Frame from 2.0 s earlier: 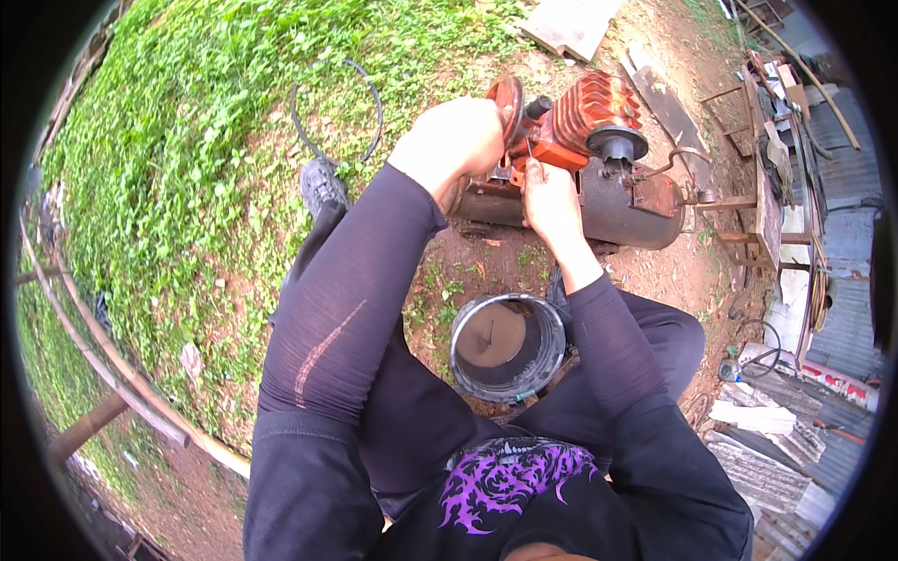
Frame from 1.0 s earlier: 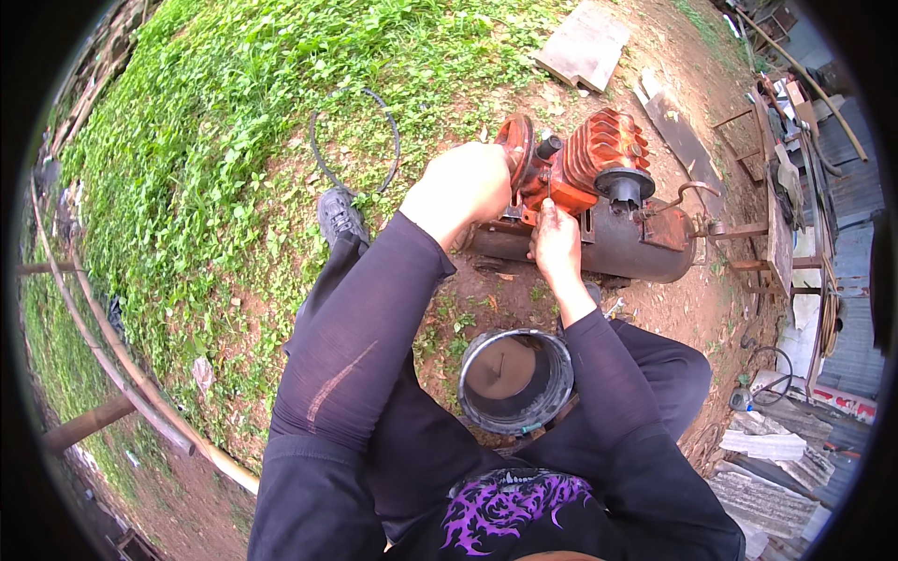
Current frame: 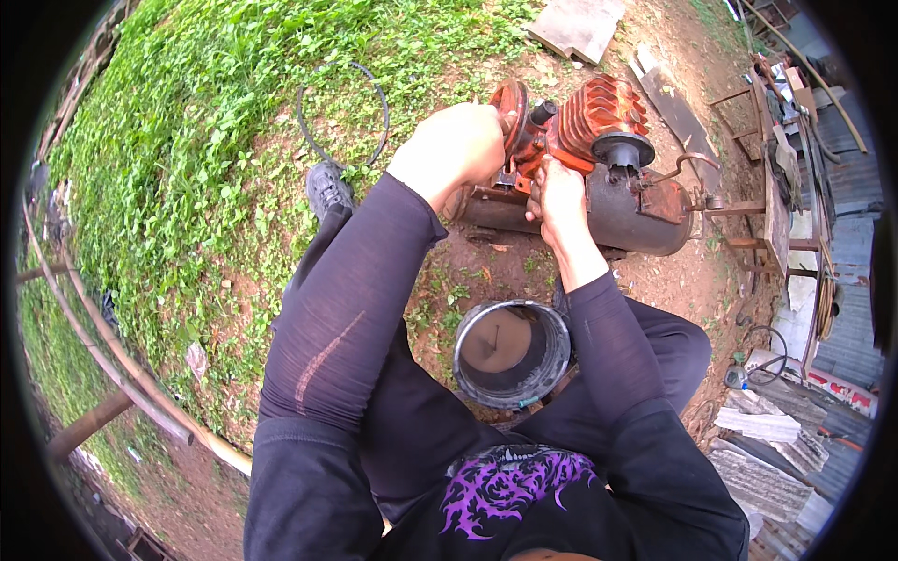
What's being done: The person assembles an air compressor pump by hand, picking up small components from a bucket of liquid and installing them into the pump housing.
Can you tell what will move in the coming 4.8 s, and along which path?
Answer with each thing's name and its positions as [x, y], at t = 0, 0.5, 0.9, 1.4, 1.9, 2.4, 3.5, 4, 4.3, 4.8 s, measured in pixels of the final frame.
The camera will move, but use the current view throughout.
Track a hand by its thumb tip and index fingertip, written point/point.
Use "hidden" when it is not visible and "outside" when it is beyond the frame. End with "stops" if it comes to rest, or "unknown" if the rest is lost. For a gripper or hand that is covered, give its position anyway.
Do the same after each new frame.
right hand: [547, 155]/[541, 176] [544, 153]/[535, 167] [541, 160]/[534, 184] [551, 151]/[552, 171] [546, 151]/[545, 172] [555, 152]/[554, 171] [542, 144]/[533, 159] [544, 154]/[533, 173] [547, 134]/[538, 153] [539, 137]/[532, 145]

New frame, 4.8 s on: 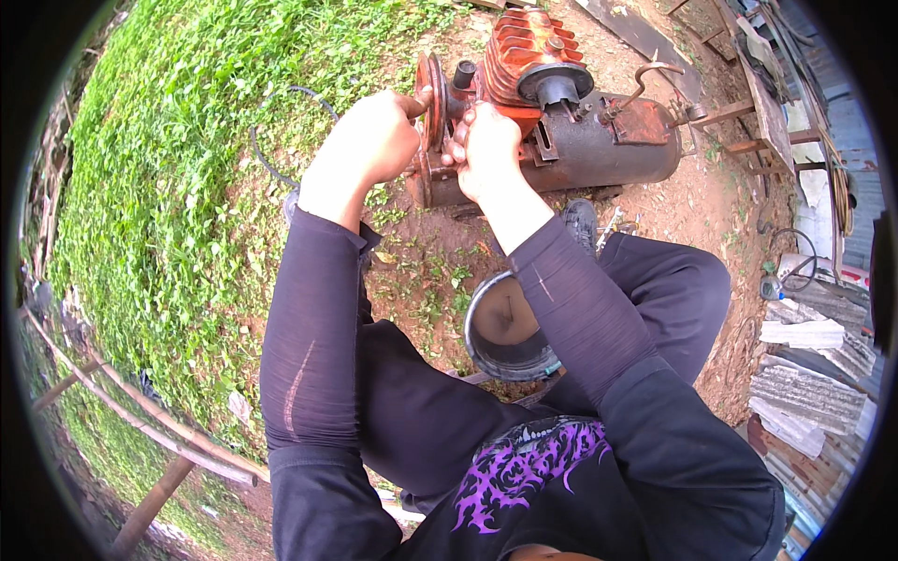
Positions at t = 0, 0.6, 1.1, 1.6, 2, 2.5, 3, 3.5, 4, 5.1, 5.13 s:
thin metal pin: hidden hidden hidden [478, 133] [494, 134] [415, 58] [453, 70] [464, 63] hidden hidden hidden
left hand: [411, 118]/[419, 102] [410, 128]/[422, 106] [401, 130]/[417, 106] [423, 114]/[412, 110] [487, 145]/[496, 151] [400, 49]/[393, 59] [446, 55]/[438, 60] [453, 52]/[446, 53] [453, 58]/[446, 61] stops
right hand: [476, 100]/[469, 111] [470, 89]/[467, 94] [478, 94]/[474, 101] [477, 140]/[472, 156] [481, 172]/[487, 196] [520, 271]/[524, 239] [523, 279]/[526, 249] [516, 268]/[518, 237] [520, 265]/[523, 236] [518, 255]/[516, 232] [519, 255]/[516, 234]

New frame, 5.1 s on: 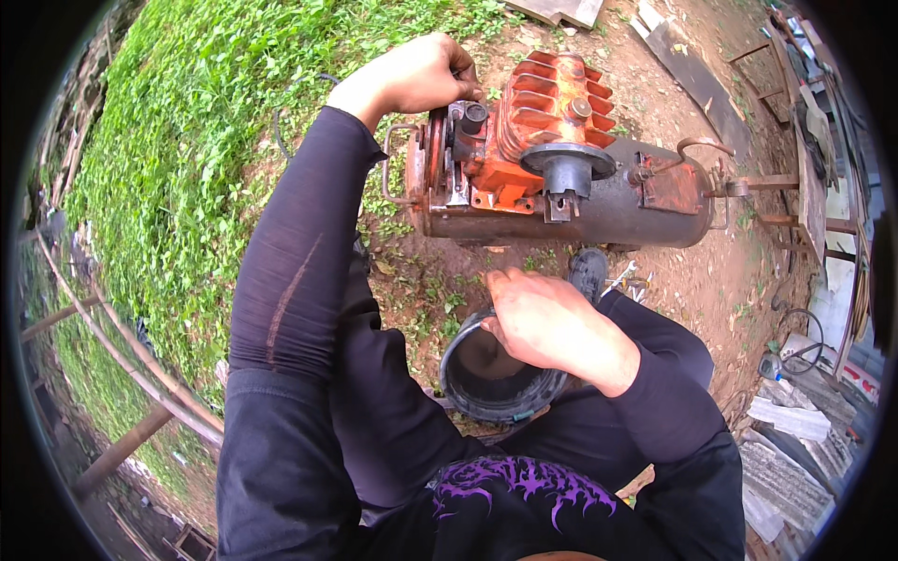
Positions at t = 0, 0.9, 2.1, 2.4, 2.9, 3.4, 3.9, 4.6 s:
left hand: [469, 88]/[465, 87] [475, 86]/[470, 79] [463, 75]/[459, 68] [464, 86]/[459, 81] [464, 83]/[461, 78] [457, 82]/[447, 79] [460, 91]/[452, 89] [465, 91]/[456, 88]
right hand: [500, 319]/[504, 296] [496, 317]/[503, 289] [488, 317]/[503, 286] [493, 316]/[504, 287] [493, 316]/[505, 284] [491, 305]/[496, 290] [499, 308]/[504, 287] [482, 313]/[494, 280]

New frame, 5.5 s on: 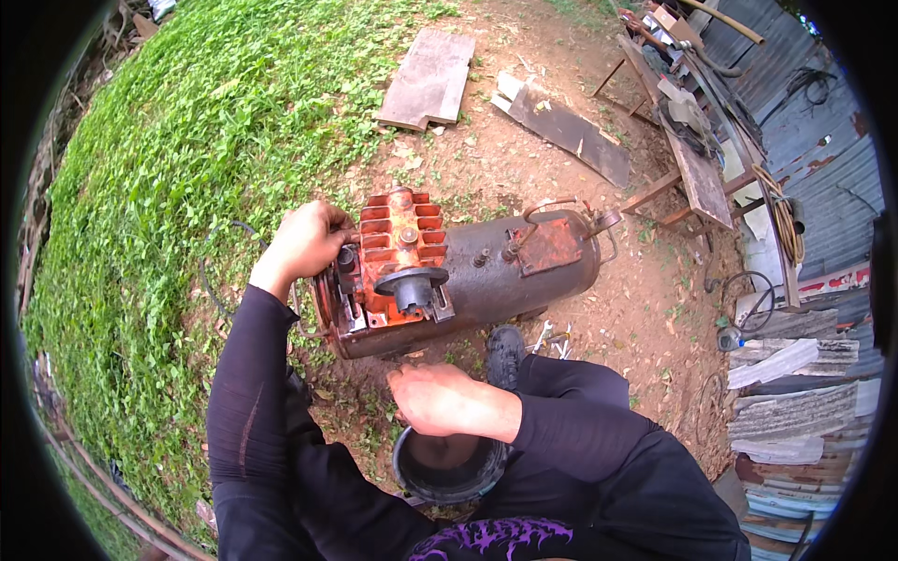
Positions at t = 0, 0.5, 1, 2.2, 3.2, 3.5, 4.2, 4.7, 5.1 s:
left hand: [350, 231]/[347, 230] [353, 224]/[350, 218] [348, 229]/[348, 222] [344, 224]/[341, 218] [348, 224]/[348, 217] [350, 222]/[345, 213] [344, 222]/[340, 213] [349, 228]/[349, 222] [351, 230]/[349, 224]
right hand: [407, 409]/[403, 388] [414, 401]/[411, 385] [416, 409]/[418, 378] stops

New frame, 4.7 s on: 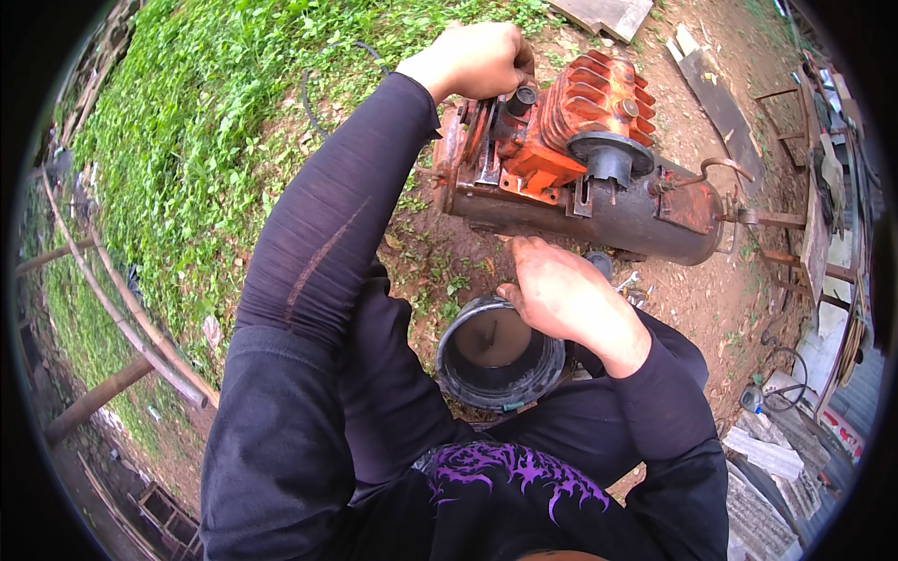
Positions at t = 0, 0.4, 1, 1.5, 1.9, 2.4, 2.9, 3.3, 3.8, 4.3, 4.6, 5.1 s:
left hand: [522, 76]/[520, 70] [523, 78]/[520, 73] [523, 69]/[517, 60] [519, 71]/[516, 66] [521, 73]/[518, 69] [527, 54]/[515, 47] [497, 144]/[483, 153] [514, 141]/[511, 147] [532, 141]/[531, 157] [526, 141]/[525, 159] [499, 145]/[508, 162] [513, 182]/[499, 188]
right hand: [512, 290]/[528, 263] [513, 288]/[529, 260] [509, 289]/[525, 259] [511, 288]/[527, 258] [511, 289]/[525, 255] [512, 288]/[525, 257] [516, 281]/[526, 248] [510, 286]/[524, 257] [518, 285]/[528, 259] [516, 289]/[519, 266] [498, 295]/[510, 267] [507, 291]/[518, 267]

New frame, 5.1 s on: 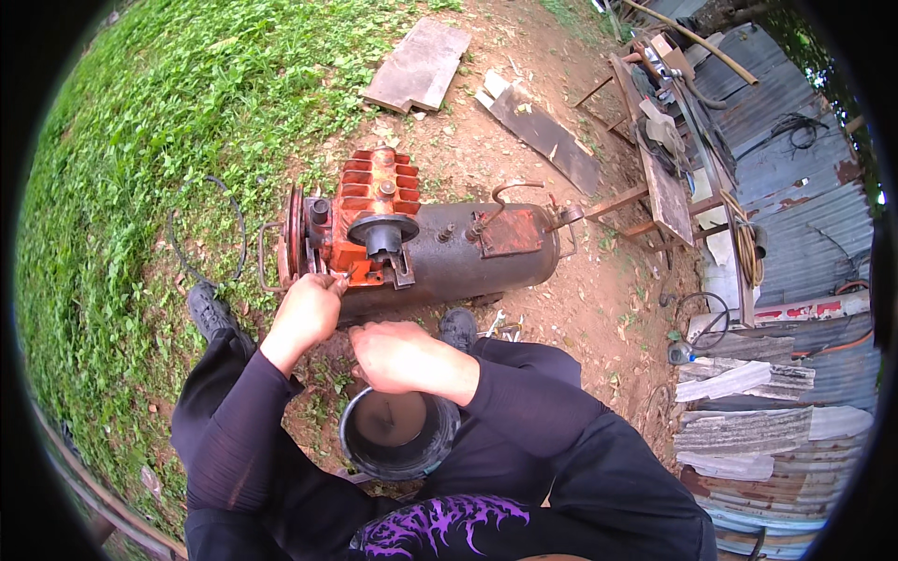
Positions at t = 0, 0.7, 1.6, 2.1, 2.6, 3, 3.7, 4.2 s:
left hand: [338, 278]/[333, 287] [324, 313]/[316, 311] [332, 329]/[333, 319] [332, 296]/[328, 286] [288, 278]/[268, 267] [281, 283]/[259, 274] [275, 305]/[246, 299] [274, 296]/[242, 294]
right hand: [365, 370]/[369, 347] [346, 311]/[353, 310] [353, 323]/[341, 293] [356, 290]/[349, 285] [382, 251]/[388, 253] [393, 255]/[400, 257] [348, 242]/[338, 262] [358, 267]/[347, 283]

